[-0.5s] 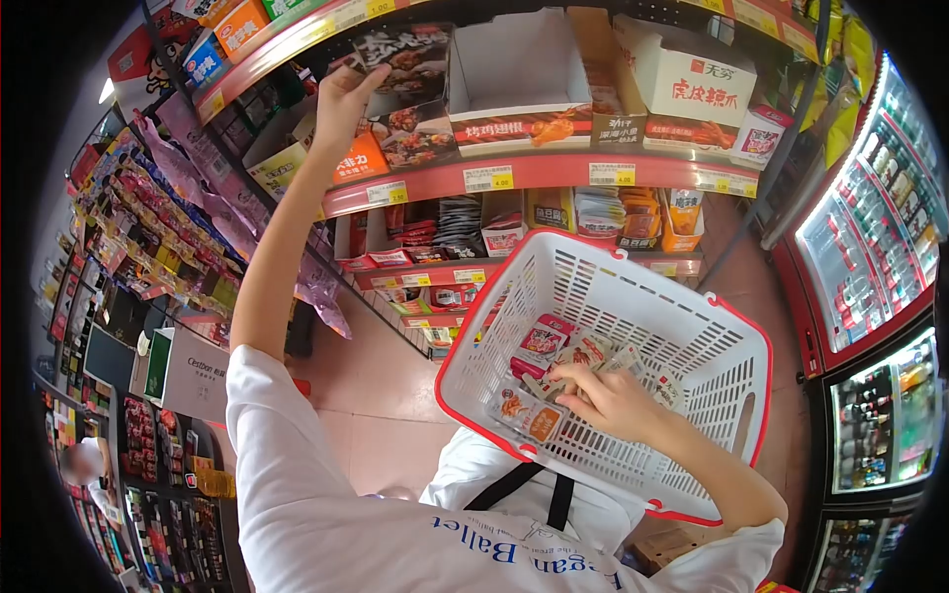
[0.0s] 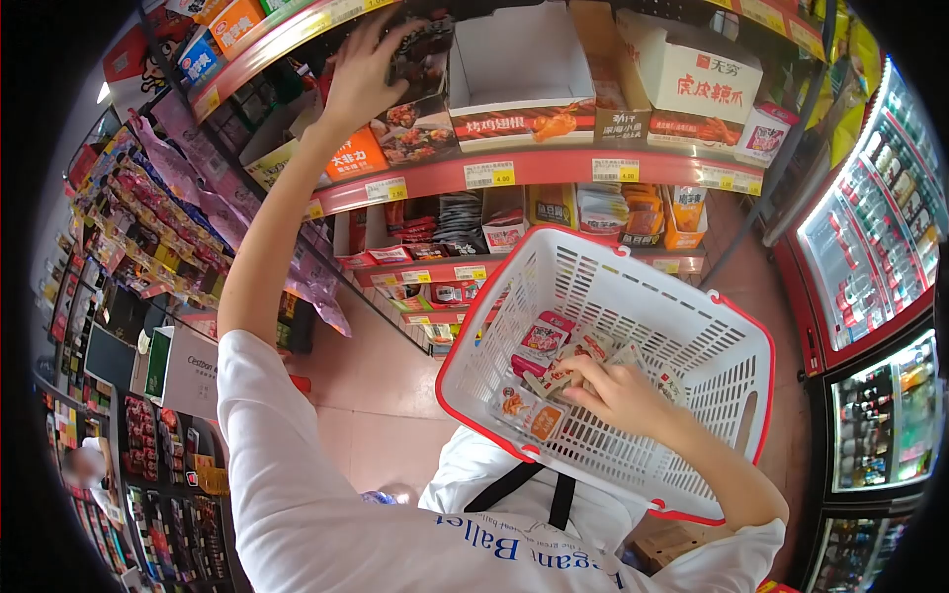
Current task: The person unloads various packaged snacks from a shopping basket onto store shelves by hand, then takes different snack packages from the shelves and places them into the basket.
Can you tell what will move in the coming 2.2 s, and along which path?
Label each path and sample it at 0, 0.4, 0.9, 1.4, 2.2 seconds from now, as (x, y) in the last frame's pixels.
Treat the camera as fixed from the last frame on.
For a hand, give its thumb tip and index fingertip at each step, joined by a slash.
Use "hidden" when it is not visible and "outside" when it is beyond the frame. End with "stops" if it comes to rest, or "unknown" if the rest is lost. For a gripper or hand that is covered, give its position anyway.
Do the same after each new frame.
black patterned snack packet: (417, 50) (423, 58) (439, 63) stops
clear pale snack packet: (624, 360) (624, 360) (624, 360) (612, 386) (623, 367)
orange, black and cream snack packet: (667, 388) (667, 388) (660, 401) (651, 404) (675, 386)
left hand: (408, 62)/(403, 28) (426, 85)/(422, 63) (447, 72)/(460, 67) (624, 366)/(631, 357) (631, 373)/(630, 357)
right hand: (569, 394)/(567, 370) (622, 395)/(624, 376) (669, 385)/(659, 363) (654, 382)/(651, 372) (687, 398)/(681, 388)

